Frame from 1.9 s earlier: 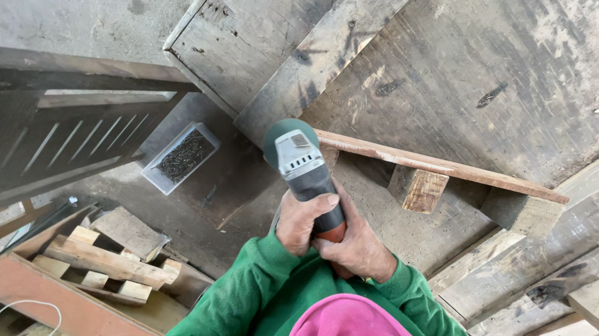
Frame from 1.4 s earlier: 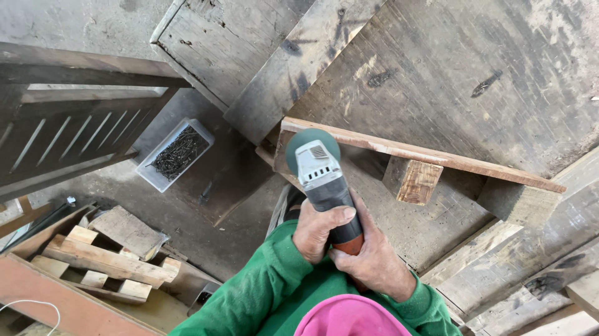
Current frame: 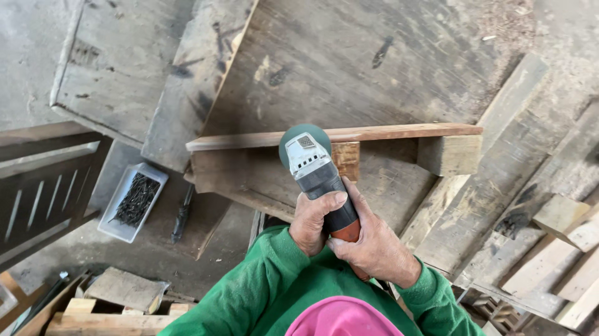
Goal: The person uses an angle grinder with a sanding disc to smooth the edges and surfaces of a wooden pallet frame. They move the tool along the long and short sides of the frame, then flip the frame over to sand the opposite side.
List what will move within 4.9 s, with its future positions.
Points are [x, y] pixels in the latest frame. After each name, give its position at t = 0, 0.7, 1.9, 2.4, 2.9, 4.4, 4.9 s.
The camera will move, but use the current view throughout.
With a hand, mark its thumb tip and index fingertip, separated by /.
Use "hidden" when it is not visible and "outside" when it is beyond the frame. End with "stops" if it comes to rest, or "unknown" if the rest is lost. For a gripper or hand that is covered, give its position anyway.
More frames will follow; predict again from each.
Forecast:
angle grinder with green sanding disc: [318, 180] [399, 168] [415, 176] [380, 177] [407, 181] [459, 184] [499, 197]
left hand: [339, 194]/[342, 182] [424, 189]/[418, 175] [440, 199]/[429, 188] [405, 200]/[395, 190] [429, 205]/[421, 191] [474, 207]/[464, 195] [513, 224]/[498, 205]
right hand: [335, 242]/[346, 176] [406, 227]/[423, 168] [408, 234]/[421, 179] [383, 240]/[392, 178] [402, 240]/[431, 184] [434, 233]/[458, 192] [468, 244]/[494, 202]

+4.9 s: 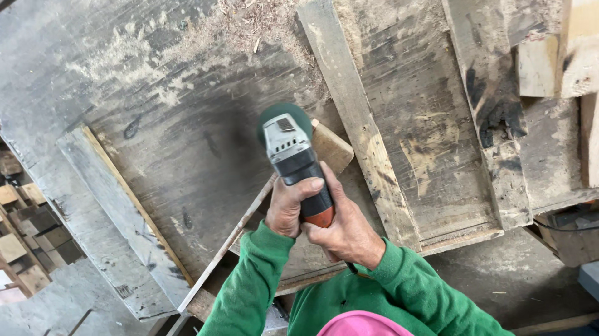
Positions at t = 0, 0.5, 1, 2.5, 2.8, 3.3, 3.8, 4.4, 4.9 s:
angle grinder with green sanding disc: [297, 165] [306, 156] [278, 176] [215, 265] [192, 258] [181, 311] [173, 304] [169, 294] [177, 299]
left hand: [317, 182]/[315, 166] [328, 173]/[325, 157] [299, 189]/[298, 175] [220, 277]/[226, 261] [191, 274]/[201, 260] [172, 326]/[181, 309] [164, 320]/[176, 306] [161, 313]/[169, 299] [170, 312]/[179, 297]
right hand: [308, 228]/[325, 159] [315, 221]/[331, 155] [298, 234]/[304, 167] [245, 314]/[236, 253] [223, 307]/[221, 253] outside/[204, 293] outside/[198, 292] outside/[203, 292] outside/[202, 293]

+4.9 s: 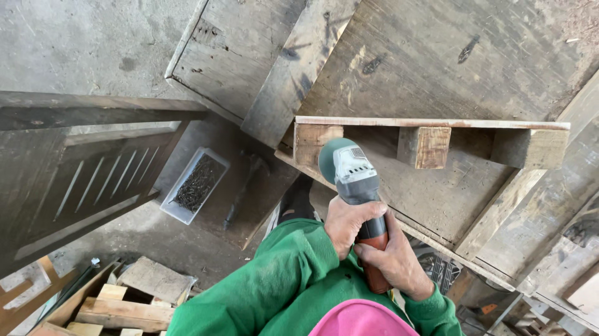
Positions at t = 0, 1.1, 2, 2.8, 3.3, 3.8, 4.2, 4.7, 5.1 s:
angle grinder with green sanding disc: [358, 189] [359, 209] [327, 174] [323, 172] [321, 174] [330, 167] [348, 168] [327, 164] [343, 174]
left hand: [380, 203]/[378, 194] [381, 220]/[378, 210] [347, 185]/[347, 176] [344, 183]/[345, 175] [342, 187]/[343, 179] [351, 182]/[351, 174] [370, 184]/[369, 177] [348, 178]/[350, 170] [365, 187]/[362, 176]
right hand: [357, 242]/[368, 202] [371, 263]/[375, 206] [339, 231]/[349, 173] [341, 229]/[344, 171] [339, 233]/[344, 177] [343, 226]/[351, 171] [353, 228]/[364, 173] [342, 225]/[348, 169] [354, 233]/[359, 176]

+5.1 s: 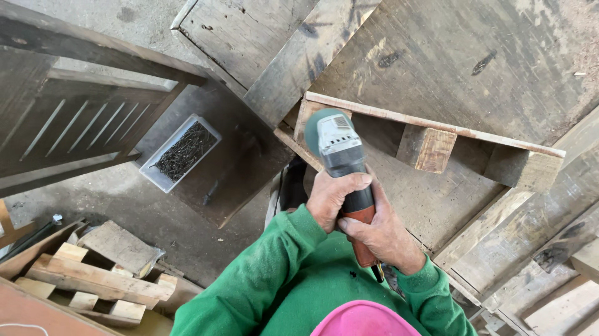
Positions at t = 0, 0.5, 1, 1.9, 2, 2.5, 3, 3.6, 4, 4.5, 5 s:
angle grinder with green sanding disc: [343, 161] [324, 193] [327, 197] [341, 189] [335, 186] [337, 188] [335, 162] [333, 159] [337, 148] [338, 167] [326, 171]
left hand: [364, 179]/[362, 167] [347, 207]/[346, 194] [347, 212]/[346, 197] [360, 207]/[360, 196] [355, 206]/[357, 194] [356, 194]/[360, 185] [357, 189]/[358, 182] [354, 184]/[354, 178] [355, 177]/[357, 173] [358, 177]/[357, 169] [346, 187]/[346, 182]
right hand: [343, 224]/[358, 168] [334, 250]/[344, 191] [340, 251]/[351, 191] [343, 246]/[360, 189] [340, 247]/[358, 189] [337, 239]/[356, 188] [338, 231]/[353, 188] [337, 224]/[352, 180] [335, 221]/[352, 183] [342, 222]/[357, 182] [335, 234]/[347, 191]

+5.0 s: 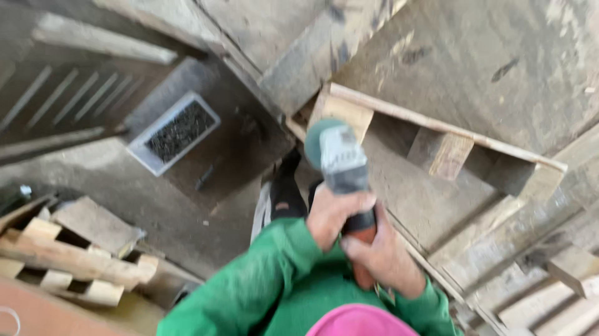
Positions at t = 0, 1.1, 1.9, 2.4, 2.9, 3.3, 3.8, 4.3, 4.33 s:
angle grinder with green sanding disc: [345, 177] [359, 194] [369, 208] [337, 193] [360, 202] [368, 177] [367, 185] [429, 239] [431, 241]
left hand: [370, 200]/[368, 193] [383, 217]/[384, 210] [388, 233]/[387, 222] [356, 215]/[356, 199] [380, 227]/[380, 213] [385, 203]/[386, 196] [388, 208]/[388, 202] [447, 271]/[445, 264] [450, 271]/[448, 263]
right hand: [346, 243]/[361, 199] [354, 254]/[372, 209] [359, 268]/[381, 223] [336, 255]/[361, 196] [350, 259]/[381, 207] [351, 243]/[377, 193] [350, 249]/[381, 199] [398, 293]/[425, 258] [401, 292]/[429, 256]

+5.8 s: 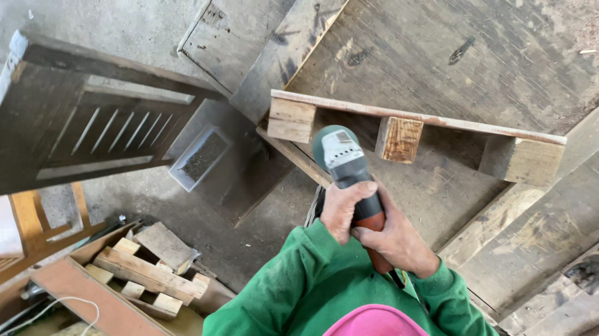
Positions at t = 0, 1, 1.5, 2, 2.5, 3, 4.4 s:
angle grinder with green sanding disc: [349, 172] [455, 170] [466, 145] [428, 131] [499, 160] [568, 182] [542, 224]
left hand: [370, 186]/[370, 180] [474, 194]/[472, 184] [494, 162]/[485, 149] [458, 141]/[448, 131] [529, 179]/[520, 167] outside/[587, 189] [579, 250]/[564, 240]
right hand: [357, 233]/[367, 179] [441, 232]/[478, 184] [473, 195]/[488, 139] [446, 180]/[451, 121] [506, 213]/[527, 157] [562, 234]/[591, 184] [532, 283]/[547, 237]

